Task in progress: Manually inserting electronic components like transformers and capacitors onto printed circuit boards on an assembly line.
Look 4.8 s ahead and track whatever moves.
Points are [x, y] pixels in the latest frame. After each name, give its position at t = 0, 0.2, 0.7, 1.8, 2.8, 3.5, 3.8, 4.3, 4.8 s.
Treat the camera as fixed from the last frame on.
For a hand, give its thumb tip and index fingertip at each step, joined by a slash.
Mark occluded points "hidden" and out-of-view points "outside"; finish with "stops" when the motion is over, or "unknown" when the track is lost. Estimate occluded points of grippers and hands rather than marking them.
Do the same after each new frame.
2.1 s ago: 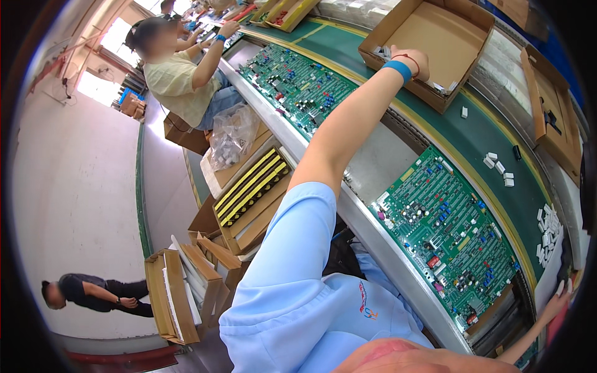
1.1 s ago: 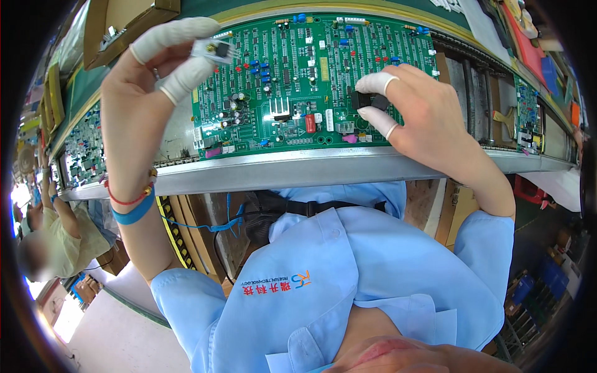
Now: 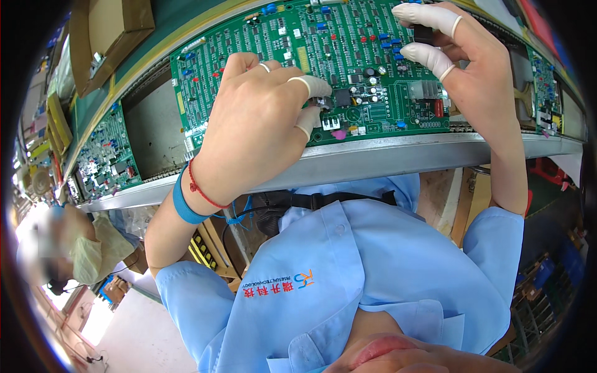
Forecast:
transistor on small aluminium heatsink: [322, 103] [322, 106] [324, 106] [333, 111] stops
black rectangular component: [424, 35] [435, 41] [426, 30] hidden outside [192, 131] [207, 125] stops
transistor on small aluminium heatsink: hidden hidden hidden hidden [99, 37] [136, 160] [156, 153] [165, 143] [188, 139]
left hand: [307, 113]/[323, 96] [307, 112]/[321, 97] [297, 108]/[313, 85] [134, 28]/[136, 19] [102, 40]/[102, 26] [147, 166]/[130, 140] [161, 161]/[152, 140] [164, 157]/[155, 133] [179, 145]/[172, 113]
right hand: [411, 49]/[400, 14] [418, 54]/[416, 26] [425, 47]/[414, 14] outside outside [208, 132]/[184, 127] [218, 123]/[205, 118] [221, 124]/[212, 123] [258, 81]/[227, 56]

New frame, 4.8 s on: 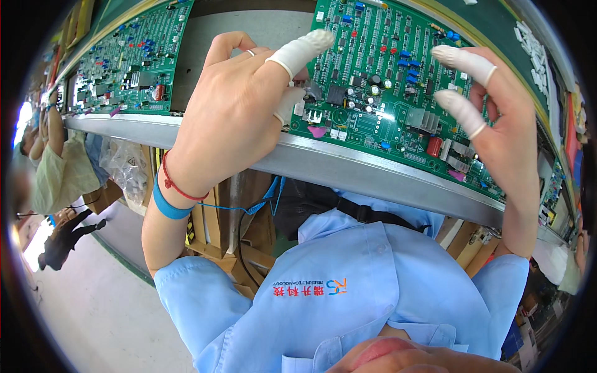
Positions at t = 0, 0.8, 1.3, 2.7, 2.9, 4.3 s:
left hand: [282, 90]/[318, 48] [297, 103]/[333, 81] [266, 32]/outside [133, 182]/[122, 172] [164, 167]/[158, 161] [177, 147]/[166, 143]
right hand: [448, 99]/[441, 56] [503, 96]/[505, 68] unknown

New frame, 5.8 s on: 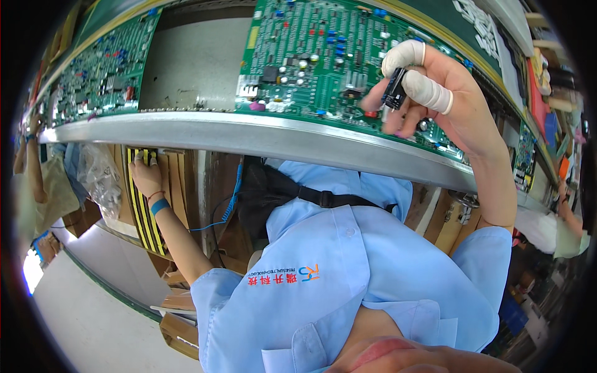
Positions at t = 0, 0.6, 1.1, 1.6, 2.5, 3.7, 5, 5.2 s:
black cylindrical capacitor: [395, 89] [280, 90] [277, 92] [273, 92] [272, 86] stops
white ceramic resistor: hidden hidden hidden hidden hidden [451, 141] [425, 132] hidden
white ceramic resistor: hidden hidden hidden hidden hidden [413, 150] [360, 183] [349, 149]
left hand: [151, 157]/[141, 152] [153, 156]/[143, 151] [154, 155]/[144, 151] [153, 155]/[143, 149] outside [415, 157]/[424, 121] [355, 196]/[354, 115] [337, 198]/[314, 112]
right hand: [403, 78]/[385, 76] [307, 96]/[289, 84] [305, 99]/[294, 88] [294, 102]/[300, 96] outside [450, 152]/[455, 131] [367, 192]/[362, 172] [355, 155]/[347, 139]

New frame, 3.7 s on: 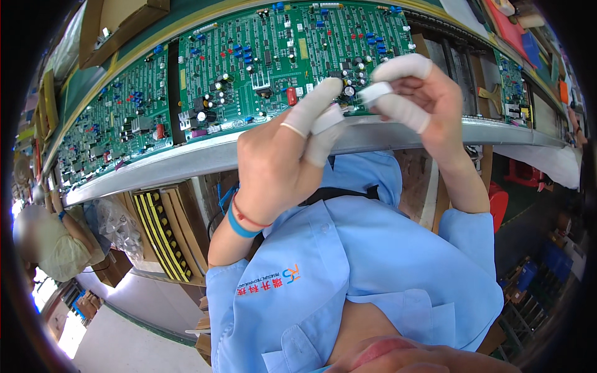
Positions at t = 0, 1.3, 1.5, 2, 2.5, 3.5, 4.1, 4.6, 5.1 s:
white ceramic resistor: [375, 92] [362, 102] stops
white ceramic resistor: [326, 119] [287, 173] [255, 148] [218, 122] [217, 124] [206, 130] stops
left hand: [333, 125]/[326, 86] [307, 184]/[269, 110] [288, 190]/[235, 121] [232, 185]/[204, 150] [232, 183]/[204, 150] [232, 166]/[212, 138] [217, 165]/[195, 140] [213, 165]/[195, 136] [245, 169]/[243, 152]
right hand: [378, 105]/[376, 80] [305, 176]/[286, 159] [278, 146]/[262, 134] [236, 113]/[226, 106] [236, 114]/[226, 110] [223, 121]/[216, 117] [219, 119]/[209, 115] [222, 127]/[215, 123] [520, 120]/[528, 112]

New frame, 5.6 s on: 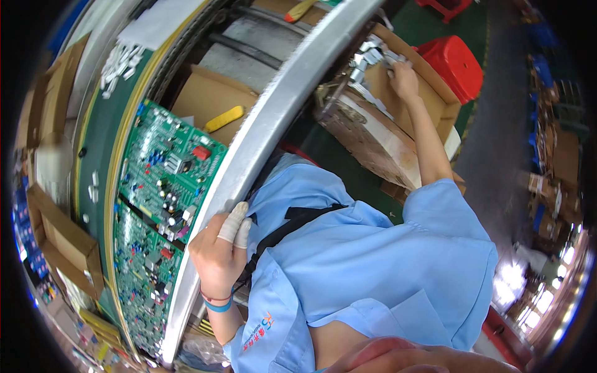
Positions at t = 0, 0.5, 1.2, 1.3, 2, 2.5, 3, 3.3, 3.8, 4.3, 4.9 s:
finned aluminium heatsink component: hidden [421, 44] [157, 105] [157, 131] [160, 222] [161, 227] [163, 221] hidden hidden hidden hidden
yellow and black transformer: hidden hidden hidden hidden [212, 352] [173, 352] [145, 242] [166, 199] [171, 188] stops
left hand: [244, 221]/[240, 206] [211, 272]/[200, 264] [219, 319]/[212, 323] [215, 313]/[208, 316] [208, 353]/[203, 350] [180, 365]/[166, 352] [165, 251]/[108, 232] [182, 206]/[128, 167] [185, 198]/[144, 153] [187, 186]/[150, 151] [177, 196]/[159, 186]
right hand: [395, 74]/[393, 67] [415, 39]/[411, 28] [169, 74]/[150, 61] [171, 102]/[150, 85] [200, 188]/[177, 191] [192, 191]/[180, 190] [229, 59]/[195, 49] [407, 29]/[413, 14] [383, 70]/[389, 55] [380, 77]/[385, 69] [385, 77]/[386, 73]

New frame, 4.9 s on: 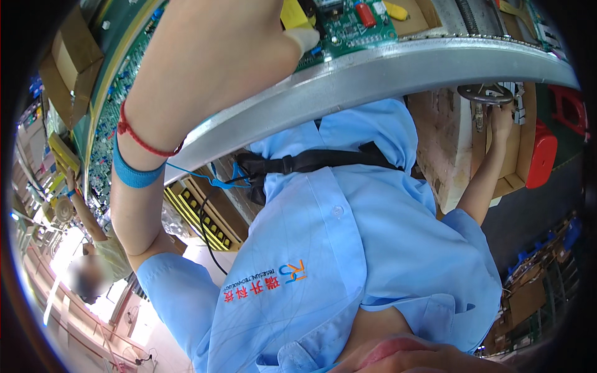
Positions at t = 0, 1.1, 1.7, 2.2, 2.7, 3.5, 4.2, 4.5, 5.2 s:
yellow and black transformer: [298, 13] hidden [276, 17] [309, 22] [300, 18] [314, 15] [296, 6] [282, 8] [326, 10]
left hand: [293, 33]/[269, 3] [314, 67]/outside [260, 36]/outside [295, 38]/outside [285, 29]/outside [323, 46]/outside [321, 41]/outside [270, 40]/outside [309, 47]/outside

